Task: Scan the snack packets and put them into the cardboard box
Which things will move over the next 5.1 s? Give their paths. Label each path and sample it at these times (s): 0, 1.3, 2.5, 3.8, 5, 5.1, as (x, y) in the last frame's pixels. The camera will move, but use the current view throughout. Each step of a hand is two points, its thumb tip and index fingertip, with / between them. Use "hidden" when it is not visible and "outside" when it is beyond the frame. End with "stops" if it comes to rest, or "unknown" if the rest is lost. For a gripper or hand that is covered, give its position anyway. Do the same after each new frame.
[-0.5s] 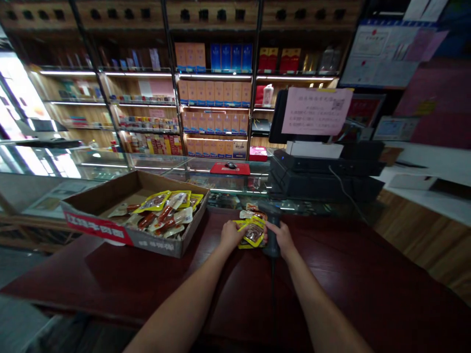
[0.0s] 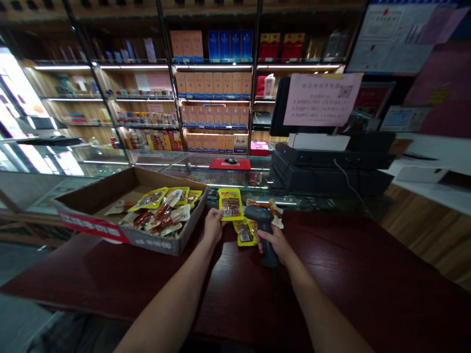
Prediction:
black handheld barcode scanner: (263, 229) (247, 220) (261, 225) (263, 235) (230, 211) (219, 208)
yellow snack packet: (230, 205) (215, 188) (151, 198) (151, 198) (151, 198) hidden
yellow snack packet: (246, 232) (246, 232) (245, 229) (229, 206) (187, 179) (168, 189)
left hand: (225, 210)/(219, 216) (205, 192)/(202, 198) (240, 219)/(237, 225) (220, 213)/(221, 216) (175, 186)/(179, 189) (164, 186)/(168, 188)
right hand: (257, 230)/(257, 229) (237, 218)/(239, 218) (251, 218)/(255, 220) (255, 236)/(258, 234) (220, 208)/(222, 207) (208, 207)/(211, 205)

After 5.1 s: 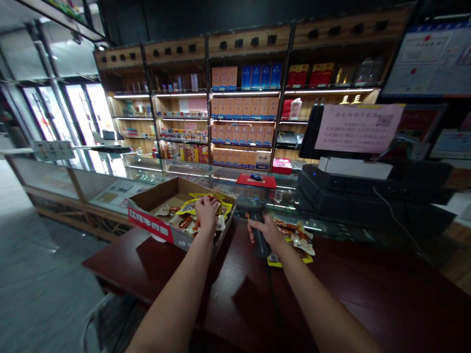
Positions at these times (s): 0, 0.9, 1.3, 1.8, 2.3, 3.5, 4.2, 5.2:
black handheld barcode scanner: (257, 223) (302, 246) (311, 250) (306, 250) (301, 252) (264, 225) (273, 236) (304, 252)
yellow snack packet: (205, 199) (195, 201) (195, 201) (195, 201) (195, 201) (195, 201) hidden hidden
white-edged clear snack packet: hidden (281, 231) (281, 230) (272, 226) (270, 227) (223, 196) (209, 199) (209, 199)
left hand: (207, 197)/(209, 198) (266, 232)/(264, 234) (274, 228)/(268, 229) (261, 226)/(254, 229) (264, 229)/(258, 232) (211, 198)/(210, 201) (232, 212)/(226, 203) (262, 239)/(256, 236)
right hand: (248, 221)/(248, 219) (292, 239)/(295, 242) (302, 244)/(304, 246) (299, 248)/(297, 247) (294, 250)/(294, 250) (257, 220)/(257, 222) (265, 231)/(264, 229) (296, 248)/(296, 249)

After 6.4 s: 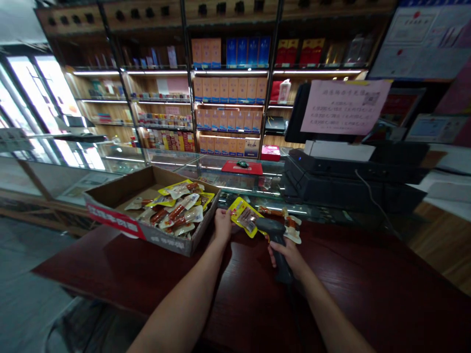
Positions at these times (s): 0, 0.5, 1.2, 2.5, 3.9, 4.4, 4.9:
black handheld barcode scanner: (277, 243) (233, 215) (243, 220) (279, 246) (252, 225) (209, 217) (244, 222)
yellow snack packet: (246, 217) (197, 181) (175, 186) (175, 186) (175, 186) hidden hidden
yellow snack packet: (274, 236) (274, 236) (274, 236) (241, 213) hidden (157, 200) (155, 212)
left hand: (230, 208)/(227, 212) (179, 185)/(175, 183) (198, 196)/(195, 185) (233, 212)/(231, 217) unknown
right hand: (269, 240)/(268, 237) (225, 211)/(226, 209) (235, 217)/(236, 216) (273, 244)/(270, 241) (243, 223)/(244, 220) (198, 217)/(203, 218) (236, 220)/(237, 218)

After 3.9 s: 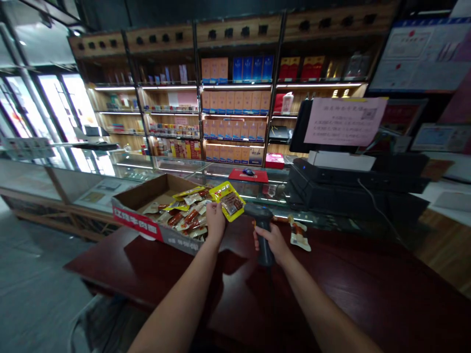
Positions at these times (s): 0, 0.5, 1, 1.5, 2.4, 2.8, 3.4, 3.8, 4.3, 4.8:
black handheld barcode scanner: (262, 228) (225, 220) (255, 225) (309, 236) (290, 238) (292, 240) (288, 242) (289, 242) (272, 236) (238, 223)
yellow snack packet: hidden (175, 204) (173, 215) stops
white-edged clear snack packet: (283, 220) (283, 220) (283, 220) (283, 220) (256, 224) (251, 236) (257, 231) (257, 230) (239, 211) hidden
right hand: (255, 226)/(254, 225) (216, 220)/(219, 221) (248, 223)/(249, 222) (303, 229)/(303, 231) (285, 235)/(281, 234) (288, 236)/(283, 235) (281, 240)/(281, 242) (282, 239)/(281, 241) (265, 232)/(264, 235) (230, 223)/(230, 220)

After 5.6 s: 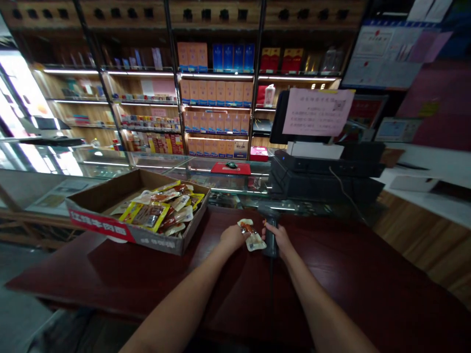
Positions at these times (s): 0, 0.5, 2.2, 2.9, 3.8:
black handheld barcode scanner: (270, 228) (264, 228) (222, 215) (221, 217) (258, 248)
white-edged clear snack packet: (251, 234) (243, 220) (177, 181) (175, 193) (175, 193)
left hand: (250, 235)/(241, 236) (241, 223)/(236, 225) (185, 188)/(181, 192) (210, 214)/(207, 216) (197, 218)/(197, 216)
right hand: (264, 223)/(264, 223) (261, 226)/(258, 226) (214, 213)/(214, 211) (213, 216)/(214, 214) (253, 244)/(252, 243)

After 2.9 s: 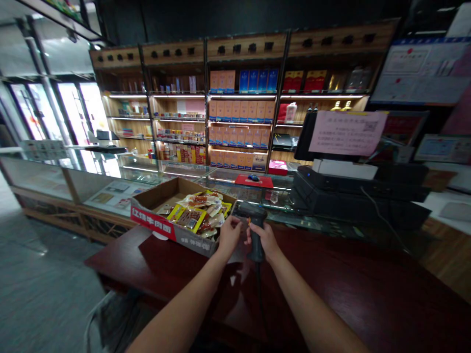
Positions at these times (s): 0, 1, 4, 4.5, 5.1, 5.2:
black handheld barcode scanner: (255, 226) (288, 262) (345, 259) (278, 247) (270, 249) (271, 250)
white-edged clear snack packet: (205, 201) (205, 201) (205, 201) (210, 200) (215, 199) (216, 190)
left hand: (241, 222)/(239, 223) (232, 224)/(231, 223) (293, 230)/(291, 228) (223, 198)/(223, 196) (212, 203)/(207, 198) (215, 199)/(209, 193)
right hand: (249, 224)/(248, 222) (283, 256)/(281, 255) (334, 248)/(335, 254) (271, 241)/(272, 241) (262, 243)/(264, 243) (263, 244)/(265, 244)

